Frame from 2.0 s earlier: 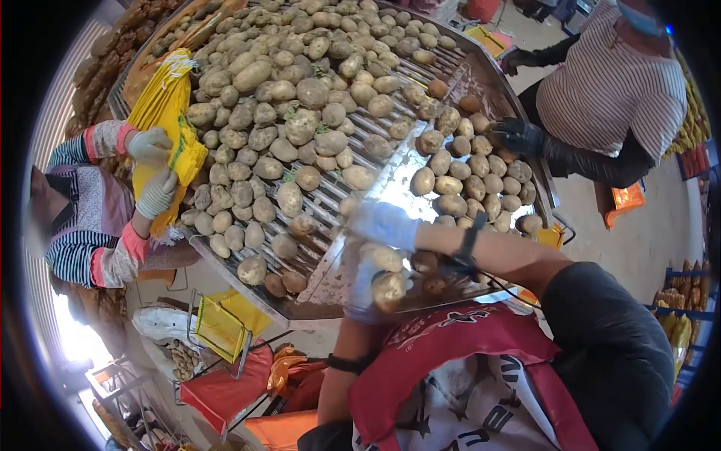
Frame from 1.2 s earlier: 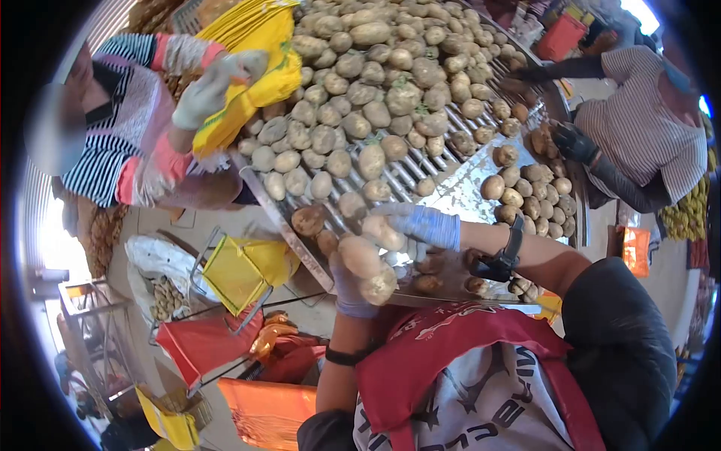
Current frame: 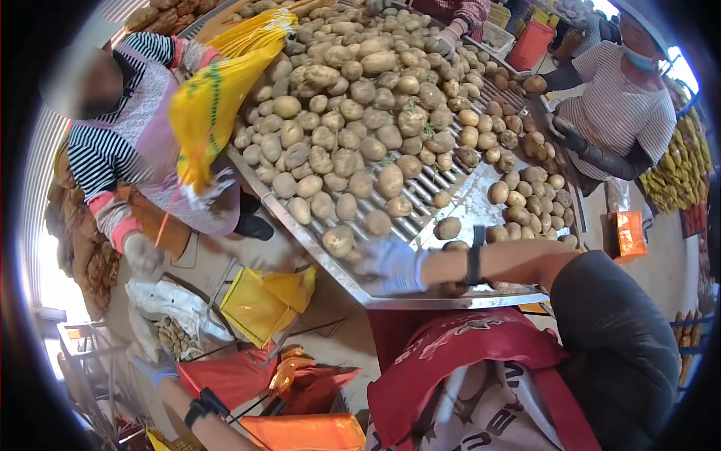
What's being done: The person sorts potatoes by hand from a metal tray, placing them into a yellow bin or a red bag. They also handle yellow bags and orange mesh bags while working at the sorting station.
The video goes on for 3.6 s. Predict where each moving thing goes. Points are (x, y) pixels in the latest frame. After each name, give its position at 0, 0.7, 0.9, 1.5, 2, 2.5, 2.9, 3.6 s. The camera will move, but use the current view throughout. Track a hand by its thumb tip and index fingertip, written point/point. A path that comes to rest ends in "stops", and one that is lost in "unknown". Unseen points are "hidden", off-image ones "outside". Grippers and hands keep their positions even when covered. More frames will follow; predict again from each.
oval pale potato: hidden (428, 183) (403, 191) hidden hidden hidden hidden hidden
large greenish potato: (412, 121) (412, 121) (399, 131) (373, 243) (376, 263) hidden hidden hidden
pair of large brown potatoes: hidden hidden hidden hidden (414, 207) (414, 207) (404, 201) (329, 349)
left hand: (150, 337)/(153, 324) (423, 167)/(426, 170) (390, 174)/(401, 173) (327, 236)/(363, 213) (385, 279)/(353, 260) (237, 331)/(243, 325) (372, 261)/(364, 250) (307, 366)/(323, 349)
right hand: (370, 280)/(357, 258) (435, 143)/(434, 127) (423, 95)/(423, 90) (411, 221)/(398, 187) (405, 292)/(384, 250) (429, 272)/(411, 252) (420, 205)/(407, 182) (377, 312)/(360, 297)

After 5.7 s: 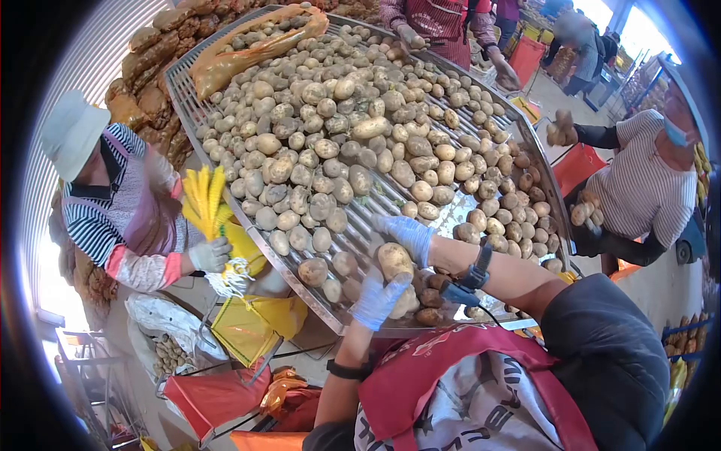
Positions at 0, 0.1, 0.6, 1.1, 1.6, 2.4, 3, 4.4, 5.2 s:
pair of large pale potatoes: (397, 274) (386, 269) (385, 284) (377, 278) (350, 310) (236, 376) outside (253, 342) hidden
left hand: (407, 274)/(397, 260) (408, 272)/(383, 260) (358, 267)/(380, 253) (384, 284)/(359, 261) (331, 299)/(332, 288) (222, 375)/(225, 372) outside (254, 335)/(254, 336) (332, 449)/(343, 441)
right hand: (372, 233)/(368, 235) (374, 244)/(373, 233) (387, 273)/(375, 241) (364, 252)/(362, 246) (337, 282)/(333, 274) (402, 257)/(403, 260) (419, 238)/(419, 240) (436, 244)/(435, 242) (413, 242)/(414, 239)

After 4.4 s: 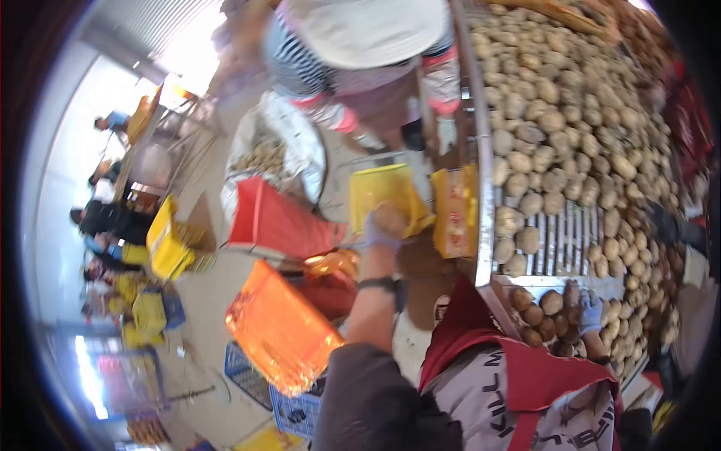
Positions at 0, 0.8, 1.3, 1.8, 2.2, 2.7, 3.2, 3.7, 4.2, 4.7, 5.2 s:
stack of orange mesh bags: (282, 329) (282, 329) (270, 329) (278, 326) (275, 323) (278, 326) (345, 305) stops
large round potato: hidden hidden hidden hidden hidden hidden hidden hidden hidden (593, 246) (578, 266)
long pale potato: hidden hidden hidden hidden hidden hidden hidden (659, 245) (659, 245) (645, 257) (626, 271)
left hand: (395, 216)/(392, 216) (330, 351)/(342, 352) (313, 349)/(325, 346) (307, 324)/(313, 322) (283, 309)/(292, 315) (310, 294)/(307, 299) (521, 234)/(521, 219) (554, 247)/(557, 217) (546, 269)/(550, 253) (591, 236)/(598, 243) (578, 228)/(596, 246)
right hand: (581, 295)/(581, 293) (570, 276)/(570, 274) (566, 279)/(563, 280) (564, 282)/(564, 286) (561, 289)/(562, 284) (584, 287)/(590, 278) (610, 174)/(622, 161) (617, 283)/(630, 269) (576, 249)/(585, 235) (640, 245)/(654, 231) (641, 248)/(628, 245)

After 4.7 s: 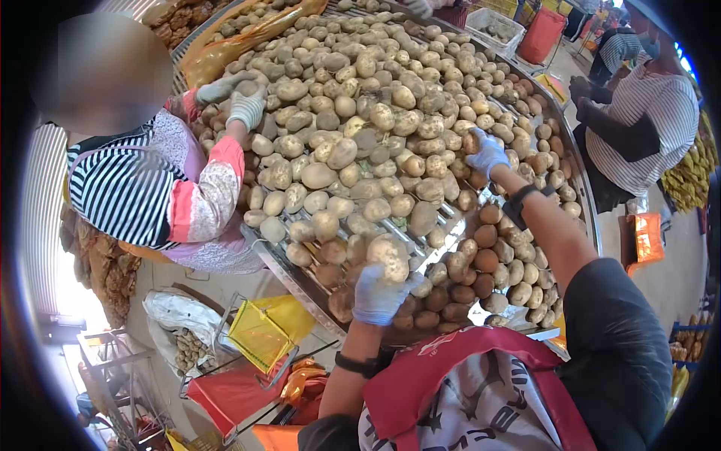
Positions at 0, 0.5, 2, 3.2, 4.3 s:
large round potato: (388, 259) (375, 307) (377, 331) (281, 343) hidden
long pale potato: (459, 198) (435, 256) (370, 301) (280, 335) hidden
left hand: (372, 259)/(395, 245) (345, 277)/(373, 278) (360, 316)/(381, 285) (291, 334)/(284, 321) (361, 347)/(372, 339)
right hand: (469, 157)/(472, 127) (426, 226)/(409, 235) (390, 298)/(380, 288) (365, 397)/(358, 382) (339, 302)/(319, 287)

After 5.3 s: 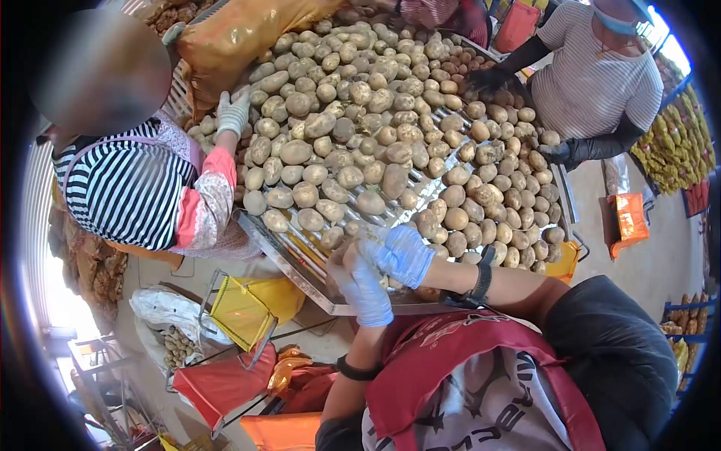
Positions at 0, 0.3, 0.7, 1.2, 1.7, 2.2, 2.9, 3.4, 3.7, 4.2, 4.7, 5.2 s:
dirty brown potato: (347, 262) (302, 292) hidden hidden hidden hidden hidden hidden hidden hidden hidden hidden
small pale potato: hidden hidden hidden hidden hidden hidden hidden hidden (481, 283) (421, 339) (210, 424) hidden
left hand: (356, 249)/(344, 244) (284, 291)/(288, 285) (438, 281)/(406, 248) (463, 270)/(462, 242) (502, 290)/(507, 257) (483, 282)/(466, 248) (492, 248)/(487, 229) (481, 257)/(477, 250) (479, 255)/(477, 250) (387, 314)/(415, 301) (205, 424)/(207, 413) (411, 319)/(408, 304)
right hand: (364, 258)/(361, 239) (342, 311)/(330, 294) (413, 272)/(404, 245) (539, 241)/(544, 217) (547, 235)/(549, 212) (517, 222)/(516, 195) (516, 218)/(509, 205) (488, 212)/(482, 201) (486, 245)/(469, 230) (452, 245)/(451, 230) (400, 332)/(384, 304) (499, 283)/(487, 270)

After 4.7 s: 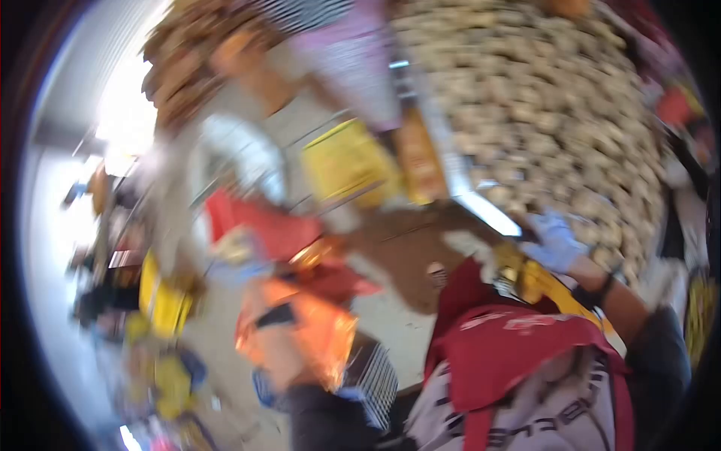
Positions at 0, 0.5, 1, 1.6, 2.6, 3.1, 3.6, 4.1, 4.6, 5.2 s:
pair of tan potatoes: hidden hidden hidden (609, 275) (644, 287) (601, 279) (594, 278) (582, 280) (586, 277) (587, 276)
left hand: (228, 242)/(238, 232) (533, 245)/(537, 232) (620, 252)/(621, 236) (610, 269)/(609, 257) (652, 267)/(651, 284) (605, 249)/(605, 262) (597, 250)/(598, 259) (584, 253)/(587, 260) stops
right hand: (522, 249)/(521, 216) (587, 278)/(588, 258) (624, 259)/(628, 239) (615, 270)/(614, 260) (653, 279)/(645, 265) (641, 278)/(645, 264) (636, 276)/(646, 260) (640, 274)/(644, 263) (630, 272)/(633, 259) (638, 272)/(640, 263)

